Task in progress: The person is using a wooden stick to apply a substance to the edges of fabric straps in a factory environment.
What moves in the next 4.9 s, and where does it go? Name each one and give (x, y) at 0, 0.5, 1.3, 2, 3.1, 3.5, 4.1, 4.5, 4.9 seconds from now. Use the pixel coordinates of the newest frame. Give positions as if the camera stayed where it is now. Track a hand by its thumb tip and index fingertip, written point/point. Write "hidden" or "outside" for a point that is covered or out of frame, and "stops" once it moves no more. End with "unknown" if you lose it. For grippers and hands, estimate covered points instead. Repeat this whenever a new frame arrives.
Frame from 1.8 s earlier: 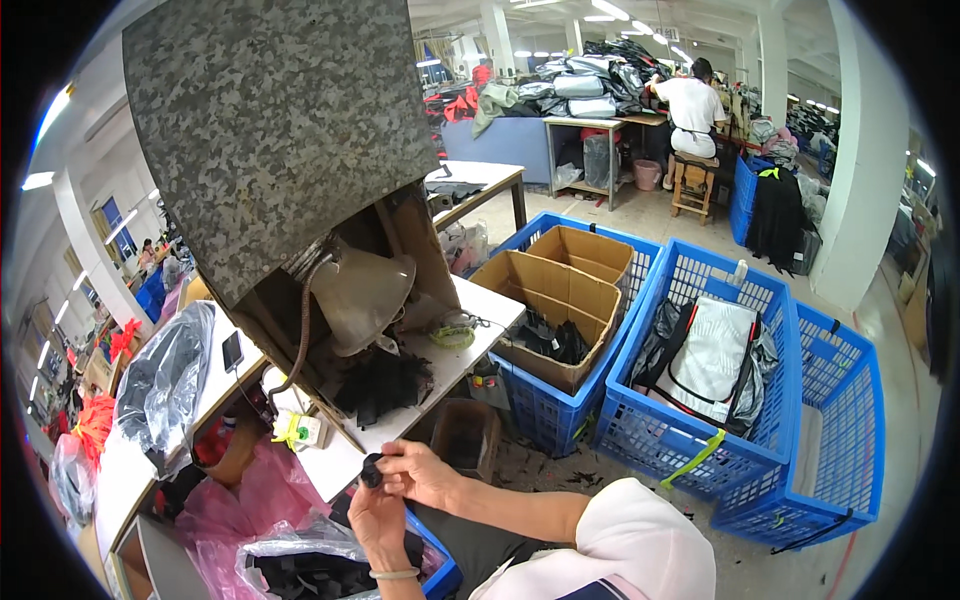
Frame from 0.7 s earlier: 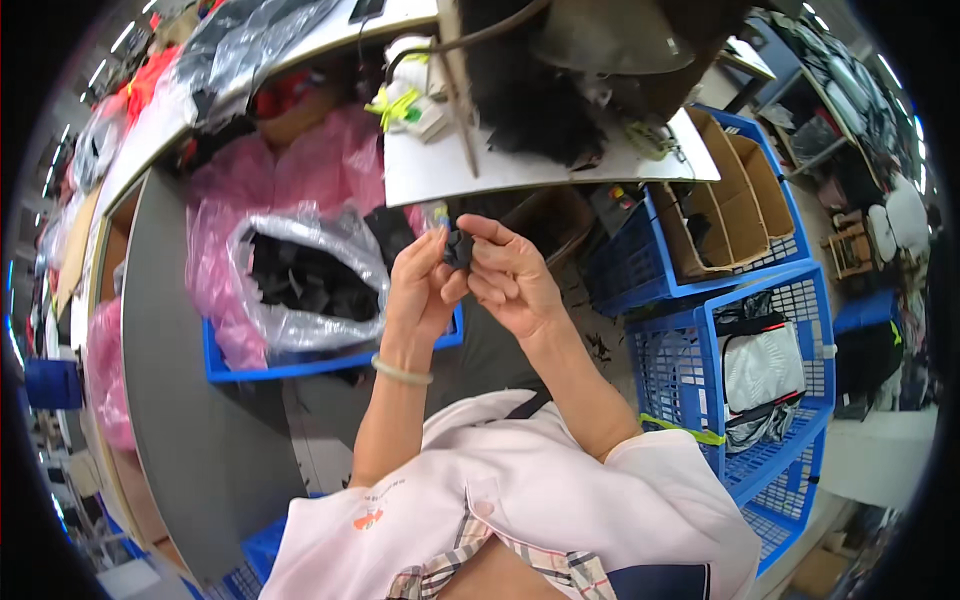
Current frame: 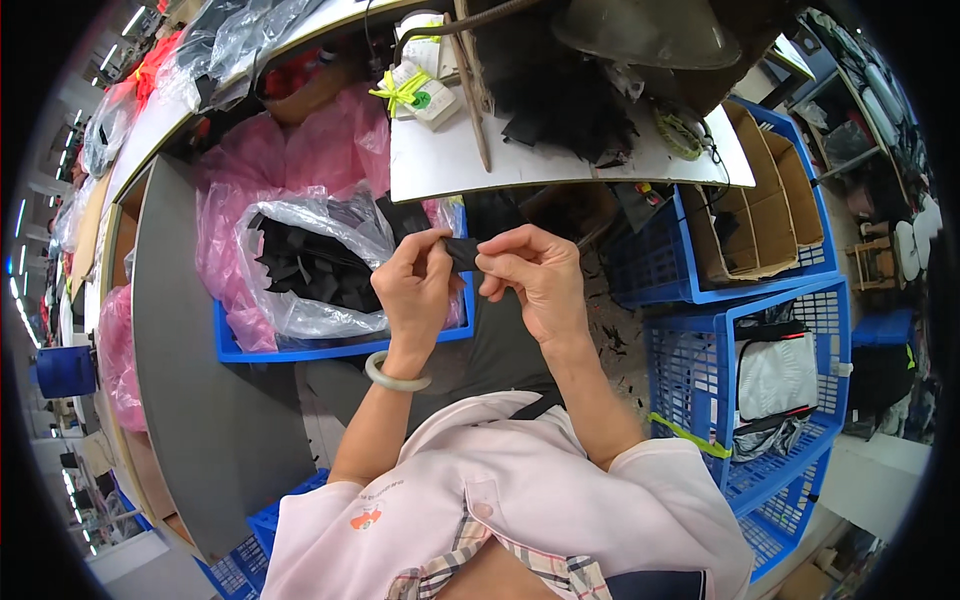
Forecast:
short black fabric sleeve: (461, 253) (460, 238) (473, 243) (409, 225) (398, 224) (408, 219) (433, 236) (406, 222) (377, 194)
left hand: (441, 245)/(448, 235) (454, 234)/(474, 220) (444, 232)/(460, 224) (435, 211)/(446, 244) (399, 196)/(438, 228) (424, 196)/(442, 230) (419, 191)/(452, 202) (395, 175)/(404, 207) (386, 167)/(391, 197)
right hand: (492, 254)/(490, 240) (518, 233)/(524, 212) (494, 253)/(481, 263) (427, 252)/(415, 280) (432, 255)/(424, 234) (456, 297)/(420, 242) (474, 299)/(450, 254) (439, 267)/(419, 240) (414, 242)/(398, 221)

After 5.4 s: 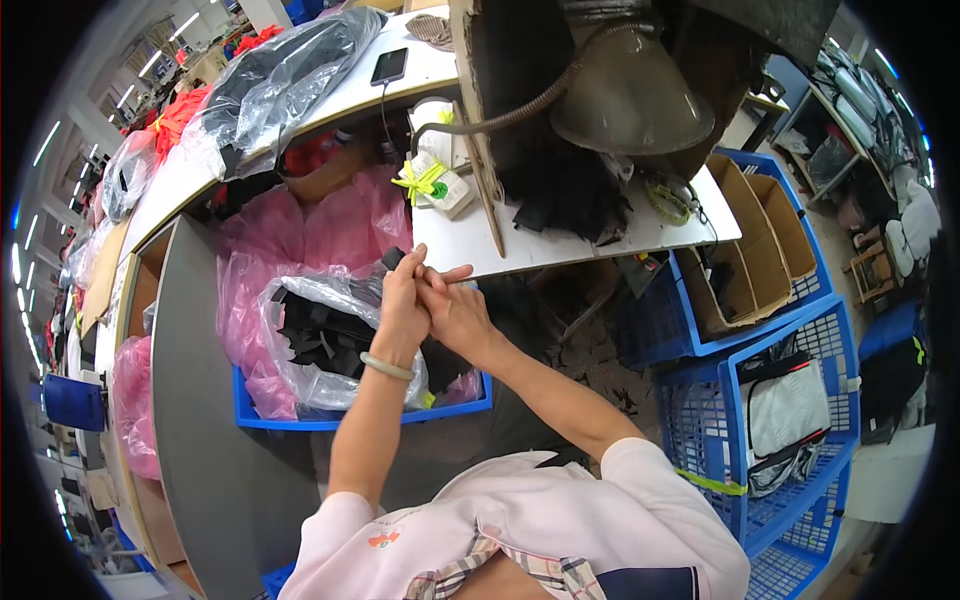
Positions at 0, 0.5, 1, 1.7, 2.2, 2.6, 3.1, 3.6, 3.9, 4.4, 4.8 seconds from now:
short black fabric sleeve: (398, 261) (378, 241) (361, 251) (361, 224) (360, 227) (389, 238) (356, 237) (382, 295) (415, 310) (441, 330) (461, 366)
wooden stick: (485, 186) (484, 205) (465, 325) (388, 255) (398, 270) (415, 270) (455, 293) (485, 189) (477, 175) (478, 197) (478, 197)
left hand: (420, 249)/(419, 275) (363, 207)/(375, 231) (338, 218)/(358, 239) (394, 229)/(405, 279) (336, 234)/(395, 251) (375, 231)/(382, 237) (329, 240)/(341, 232) (387, 296)/(380, 297) (417, 315)/(412, 315) (445, 332)/(450, 340) (469, 368)/(489, 375)
right hand: (428, 301)/(414, 278) (513, 270)/(514, 264) (562, 388)/(555, 376) (478, 356)/(464, 326) (475, 369)/(446, 364) (488, 357)/(478, 390) (552, 348)/(540, 325) (524, 249)/(517, 222) (488, 228)/(487, 208) (460, 302)/(446, 294) (455, 334)/(454, 329)

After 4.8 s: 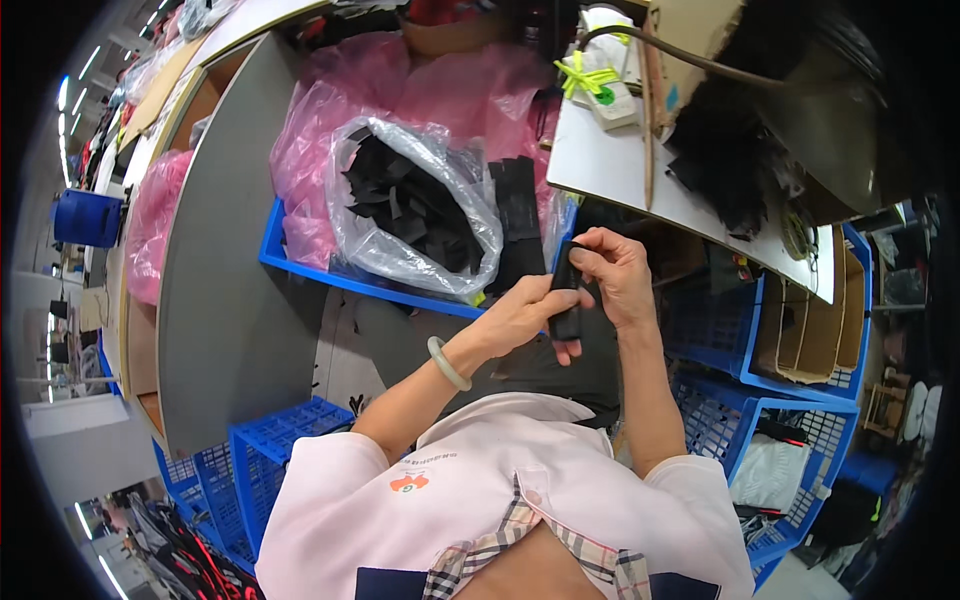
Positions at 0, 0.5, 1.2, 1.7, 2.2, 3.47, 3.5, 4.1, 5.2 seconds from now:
short black fabric sleeve: (566, 291) (422, 278) (326, 241) (402, 207) (435, 235) (472, 205) (470, 208) (515, 238) (591, 269)
long black webbing strap: hidden hidden (399, 153) (480, 228) (519, 270) (511, 262) (509, 263) (528, 259) (587, 276)
left hand: (577, 297)/(587, 312) (434, 292)/(453, 282) (344, 233)/(357, 226) (438, 206)/(441, 217) (431, 198)/(451, 218) (486, 193)/(495, 188) (495, 196)/(507, 190) (560, 223)/(577, 228) (592, 299)/(600, 299)
right hand: (575, 254)/(575, 248) (420, 252)/(423, 251) (400, 145)/(402, 148) (469, 249)/(488, 209) (535, 284)/(552, 282) (504, 295)/(492, 256) (505, 283)/(494, 247) (545, 317)/(548, 291) (597, 201)/(589, 205)

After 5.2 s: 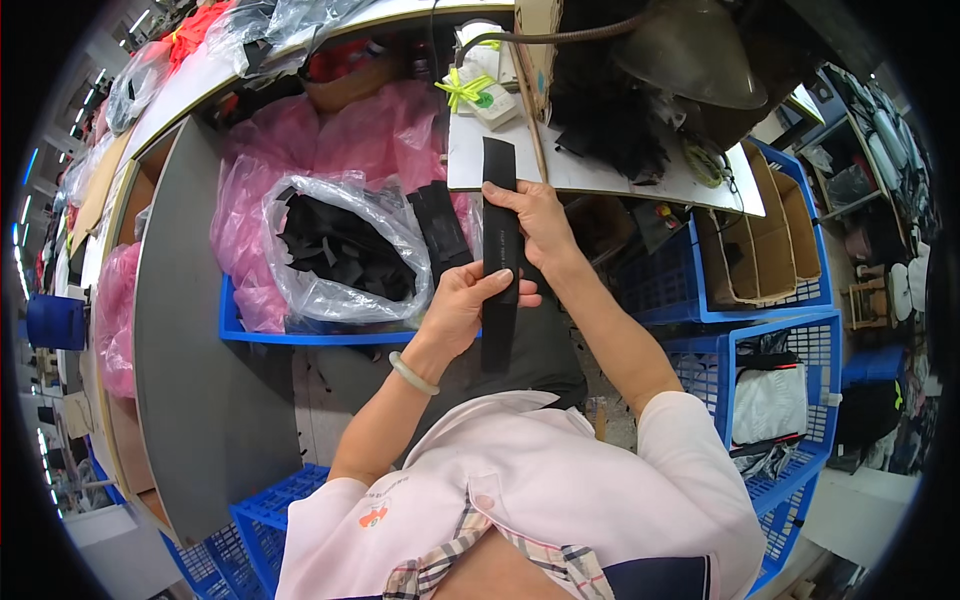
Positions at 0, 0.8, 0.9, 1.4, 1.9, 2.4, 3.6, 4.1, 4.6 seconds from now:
short black fabric sleeve: (501, 247) (446, 249) (447, 243) (449, 240) hidden hidden hidden hidden hidden
long black webbing strap: (499, 255) (448, 254) (448, 246) (449, 240) hidden hidden hidden hidden hidden
short black fabric sleeve: hidden hidden hidden hidden (598, 150) (586, 193) (595, 225) (619, 218) (574, 227)
left hand: (510, 274)/(520, 273) (465, 262)/(466, 263) (453, 250)/(453, 251) (467, 248)/(451, 237) (566, 174)/(585, 143) (589, 185)/(595, 194) (590, 239)/(594, 240) (600, 244)/(606, 226) (566, 252)/(566, 246)
right hand: (488, 187)/(483, 194) (448, 235)/(459, 224) (459, 245)/(467, 229) (594, 176)/(599, 169) (603, 157)/(608, 152) (608, 241)/(617, 231) (629, 256)/(617, 233) (624, 246)/(630, 238) (589, 248)/(594, 238)

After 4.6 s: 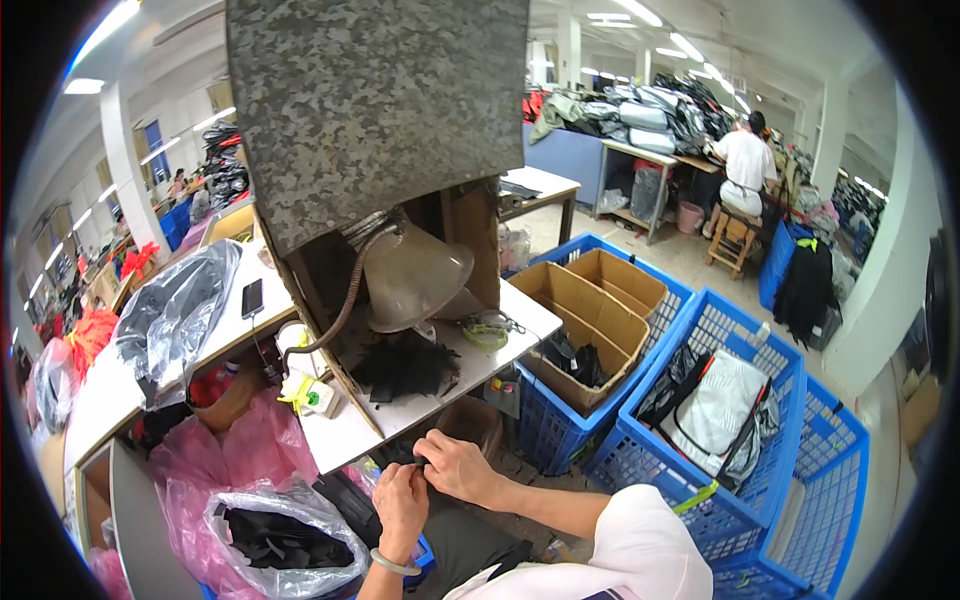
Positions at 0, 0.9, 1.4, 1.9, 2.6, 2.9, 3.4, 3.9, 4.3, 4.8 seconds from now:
short black fabric sleeve: (411, 457) (462, 421) (508, 404) (467, 385) (442, 436) (460, 419) (453, 429) (441, 409) (439, 429) (420, 479)
left hand: (418, 476)/(416, 472) (447, 440)/(454, 442) (494, 406)/(506, 404) (470, 398)/(473, 408) (433, 421)/(435, 429) (443, 414)/(451, 418) (441, 428)/(442, 427) (440, 425)/(441, 427) (431, 433)/(431, 432) (425, 481)/(430, 484)
right hand: (429, 465)/(427, 457) (460, 443)/(469, 442) (516, 410)/(522, 394) (491, 400)/(491, 378) (463, 435)/(454, 417) (471, 428)/(471, 417) (464, 421)/(469, 418) (455, 423)/(463, 417) (446, 428)/(455, 425) (428, 484)/(428, 473)

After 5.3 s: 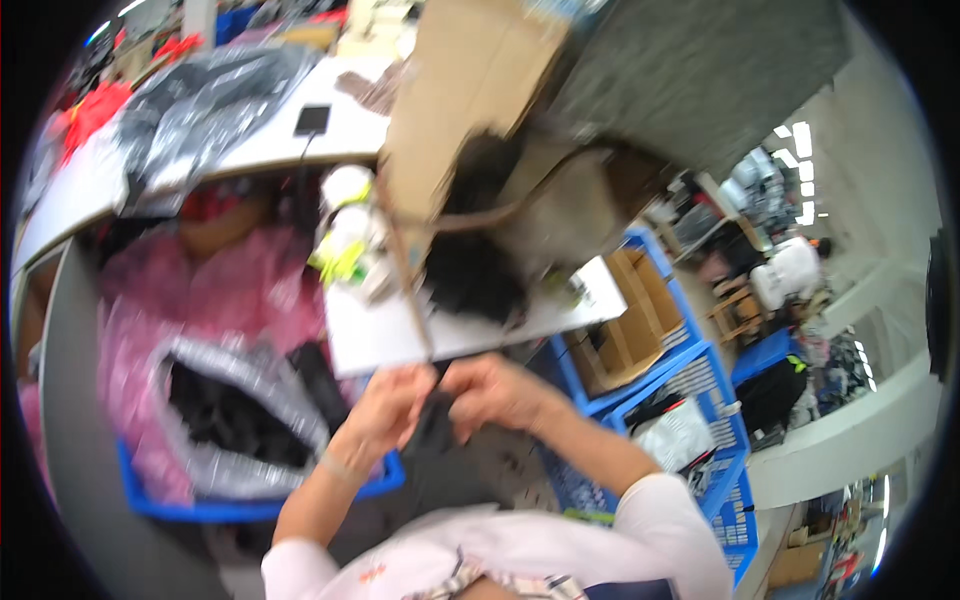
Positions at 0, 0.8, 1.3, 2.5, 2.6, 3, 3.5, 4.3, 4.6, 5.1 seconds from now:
short black fabric sleeve: (434, 415) (472, 379) (460, 381) (348, 406) (341, 390) (385, 403) (351, 424) (357, 389) (362, 405) (339, 387)
left hand: (431, 379)/(423, 393) (436, 384)/(442, 396) (438, 393)/(433, 388) (311, 367)/(341, 384) (324, 359)/(359, 383) (338, 372)/(382, 389) (341, 400)/(382, 422) (404, 383)/(411, 396) (345, 358)/(359, 381) (343, 347)/(346, 381)
right hand: (453, 410)/(444, 405) (509, 379)/(519, 370) (468, 387)/(456, 377) (346, 422)/(346, 405) (343, 406)/(346, 389) (394, 401)/(390, 428) (380, 426)/(377, 463) (386, 419)/(366, 400) (400, 437)/(377, 416) (369, 416)/(364, 401)

